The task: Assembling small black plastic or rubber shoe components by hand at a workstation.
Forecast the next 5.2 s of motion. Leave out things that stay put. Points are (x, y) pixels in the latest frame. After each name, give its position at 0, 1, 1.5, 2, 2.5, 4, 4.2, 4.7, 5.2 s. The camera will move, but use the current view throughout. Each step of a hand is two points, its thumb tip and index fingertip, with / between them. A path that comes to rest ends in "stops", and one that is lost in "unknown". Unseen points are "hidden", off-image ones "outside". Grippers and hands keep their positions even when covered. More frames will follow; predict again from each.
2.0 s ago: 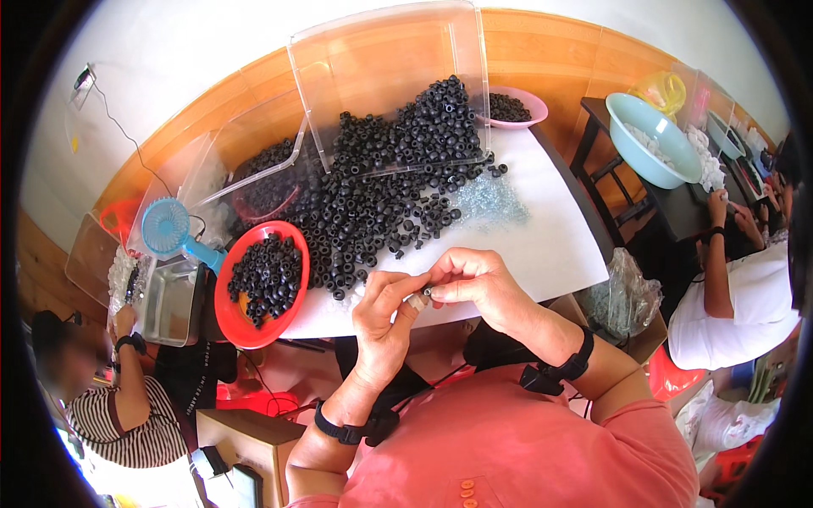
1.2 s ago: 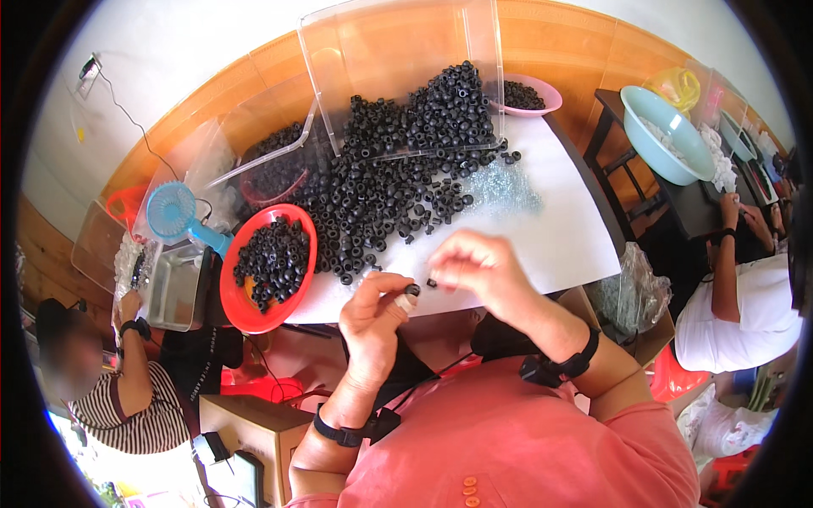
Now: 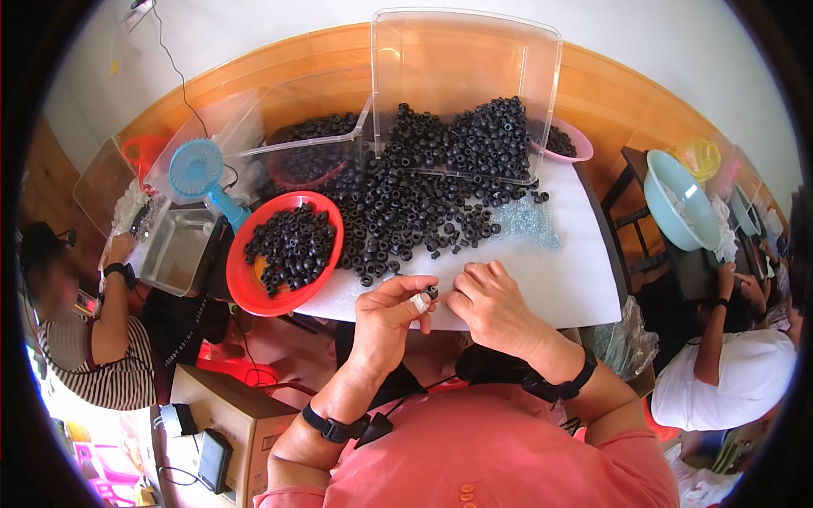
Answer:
round black plastic cap: (431, 292) (437, 296) (435, 298) (439, 301) (433, 301) (440, 306) (444, 313) hidden hidden
small black plastic plug: hidden (440, 283) (436, 291) (442, 296) (436, 297) (442, 303) hidden hidden hidden
left hand: (425, 294)/(431, 282) (433, 299)/(435, 289) (433, 302)/(433, 294) (437, 306)/(436, 298) (430, 301)/(430, 295) (436, 305)/(439, 309) (438, 309)/(441, 314) (399, 303)/(400, 307) (239, 290)/(214, 274)
right hand: (462, 308)/(457, 301) (446, 285)/(450, 280) (443, 293)/(445, 288) (454, 299)/(455, 295) (446, 301)/(446, 294) (430, 318)/(445, 300) (428, 324)/(445, 303) (423, 324)/(433, 303) (443, 307)/(453, 296)

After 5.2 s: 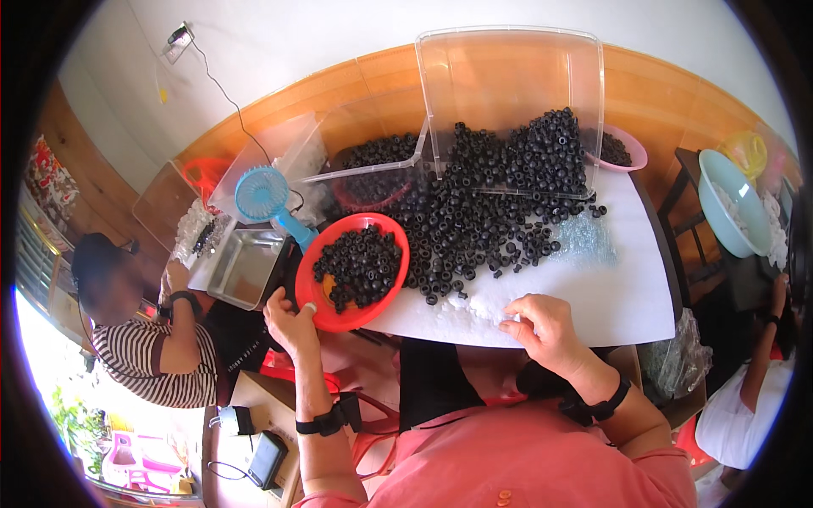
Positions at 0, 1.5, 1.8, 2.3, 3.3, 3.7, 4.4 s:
red plastic plate: (352, 272) (302, 135) (280, 131) (275, 122) (355, 274) stops
left hand: (307, 305)/(282, 290) (265, 145)/(260, 146) (262, 135)/(249, 116) (235, 180)/(213, 141) (309, 308)/(286, 292) (476, 303)/(459, 252) (490, 285)/(445, 233)
right hand: (504, 324)/(513, 314) (500, 326)/(511, 326) (499, 329)/(510, 328) (498, 330)/(512, 328) (502, 329)/(514, 329) (512, 342)/(520, 336) (455, 224)/(451, 204)

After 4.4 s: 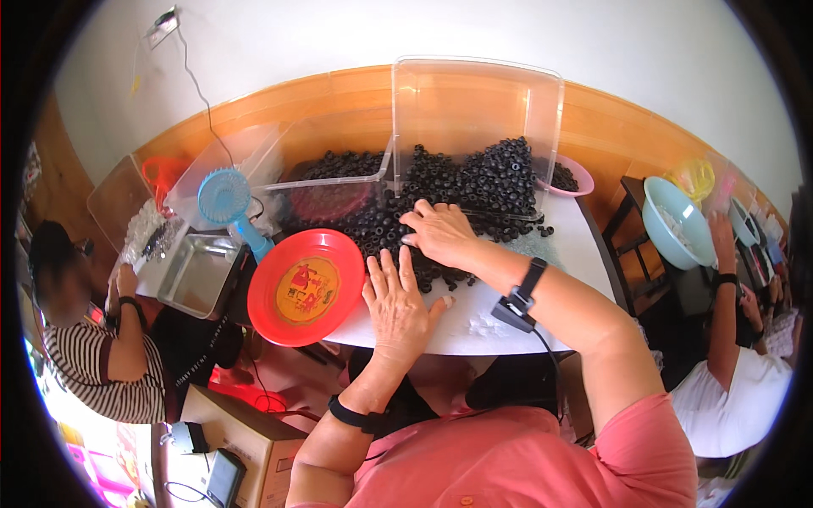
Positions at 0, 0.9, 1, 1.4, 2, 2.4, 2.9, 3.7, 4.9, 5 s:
left hand: (444, 298)/(403, 248) (443, 299)/(404, 252) (444, 300)/(406, 254) (445, 300)/(408, 257) (448, 308)/(420, 257) (426, 313)/(423, 276) (428, 316)/(423, 283) (436, 322)/(440, 295) (436, 349)/(448, 331) (436, 349)/(449, 331)
right hand: (410, 240)/(407, 221) (435, 280)/(427, 267) (446, 281)/(434, 266) (476, 310)/(472, 302) (537, 294)/(538, 289) (547, 307)/(547, 300) (510, 296)/(512, 291) (536, 293)/(537, 289) (521, 289)/(518, 281) (519, 287)/(515, 278)

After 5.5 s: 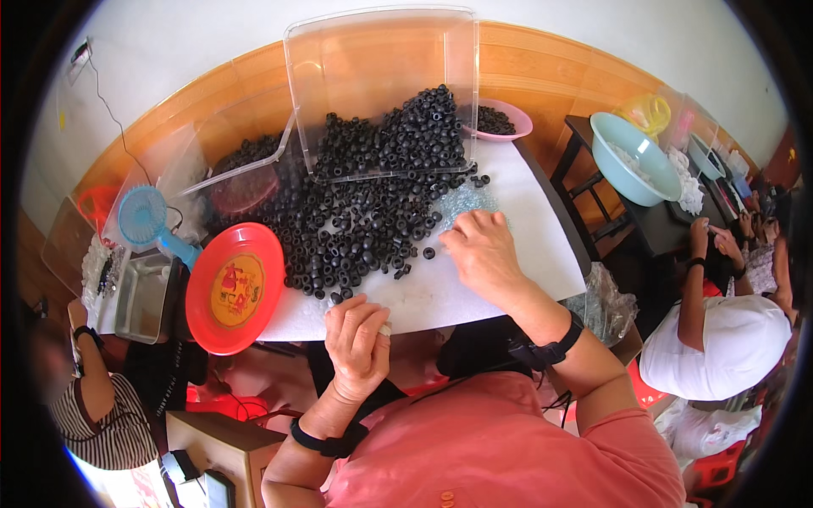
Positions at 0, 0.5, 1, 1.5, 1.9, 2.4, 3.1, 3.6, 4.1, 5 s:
round black plastic cap: (429, 253) (429, 253) (429, 253) (429, 253) (429, 253) (429, 253) (429, 253) (429, 253) (429, 253) (448, 297)
left hand: (381, 329)/(385, 311) (421, 293)/(424, 279) (455, 284)/(458, 285) (458, 295)/(455, 290) (454, 294)/(448, 293) (457, 293)/(455, 287) (437, 277)/(439, 283) (450, 279)/(452, 286) (419, 264)/(426, 248) (449, 306)/(450, 290)
right hand: (456, 249)/(452, 243) (459, 260)/(466, 254) (469, 285)/(475, 282) (461, 286)/(471, 289) (462, 288)/(470, 287) (466, 288)/(471, 290) (462, 282)/(468, 278) (464, 284)/(468, 277) (464, 285)/(469, 276) (460, 298)/(465, 293)

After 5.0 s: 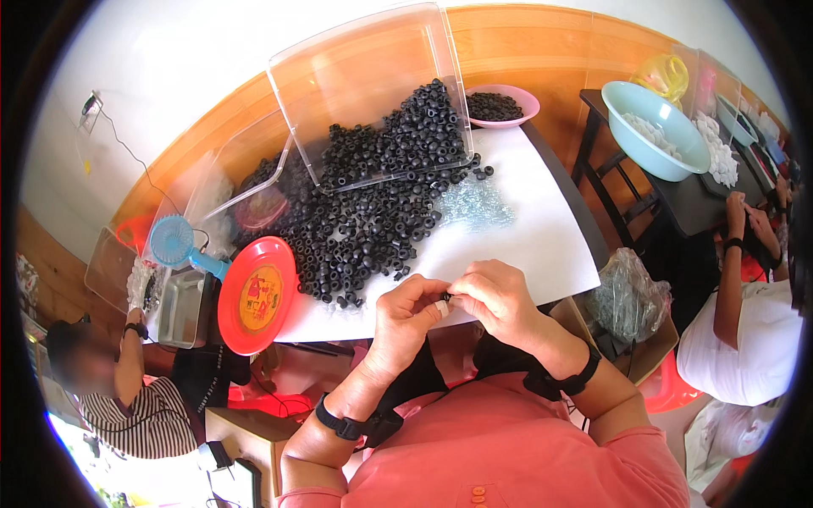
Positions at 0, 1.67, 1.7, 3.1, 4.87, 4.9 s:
round black plastic cap: (446, 297) (407, 305) (406, 306) (406, 310) hidden hidden
left hand: (449, 305)/(449, 290) (409, 310)/(409, 299) (407, 309)/(407, 298) (405, 317)/(404, 303) unknown
right hand: (456, 297)/(459, 292) (445, 305)/(440, 299) stops

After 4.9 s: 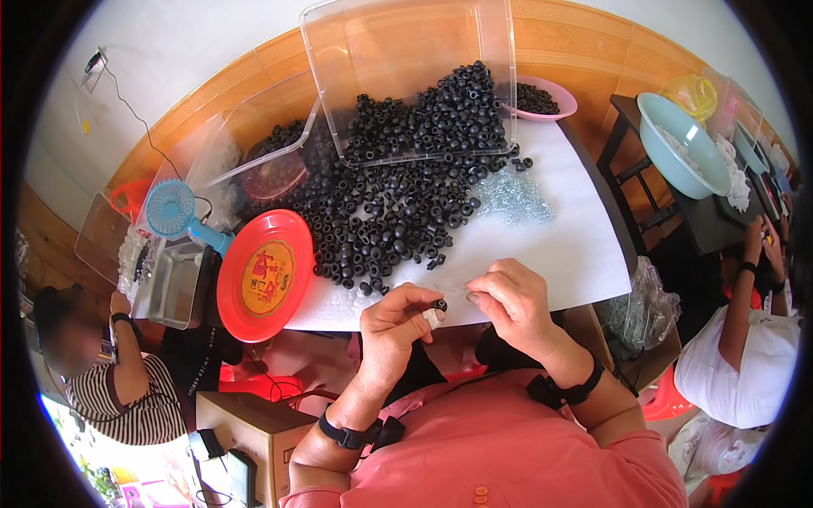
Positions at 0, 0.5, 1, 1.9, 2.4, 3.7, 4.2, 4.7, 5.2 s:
round black plastic cap: hidden (440, 307) (441, 310) (435, 303) (435, 293) (436, 299) (442, 299) (450, 289) (451, 289)
small black plastic plug: hidden hidden hidden hidden hidden hidden (467, 264) (464, 272) (455, 277)
right hand: (478, 291)/(476, 286) (478, 292)/(477, 287) (478, 292)/(477, 287) (481, 292)/(480, 291) (448, 257)/(452, 253) (468, 262)/(472, 256) (475, 267)/(472, 261) (470, 276)/(474, 270) (460, 281)/(462, 272)

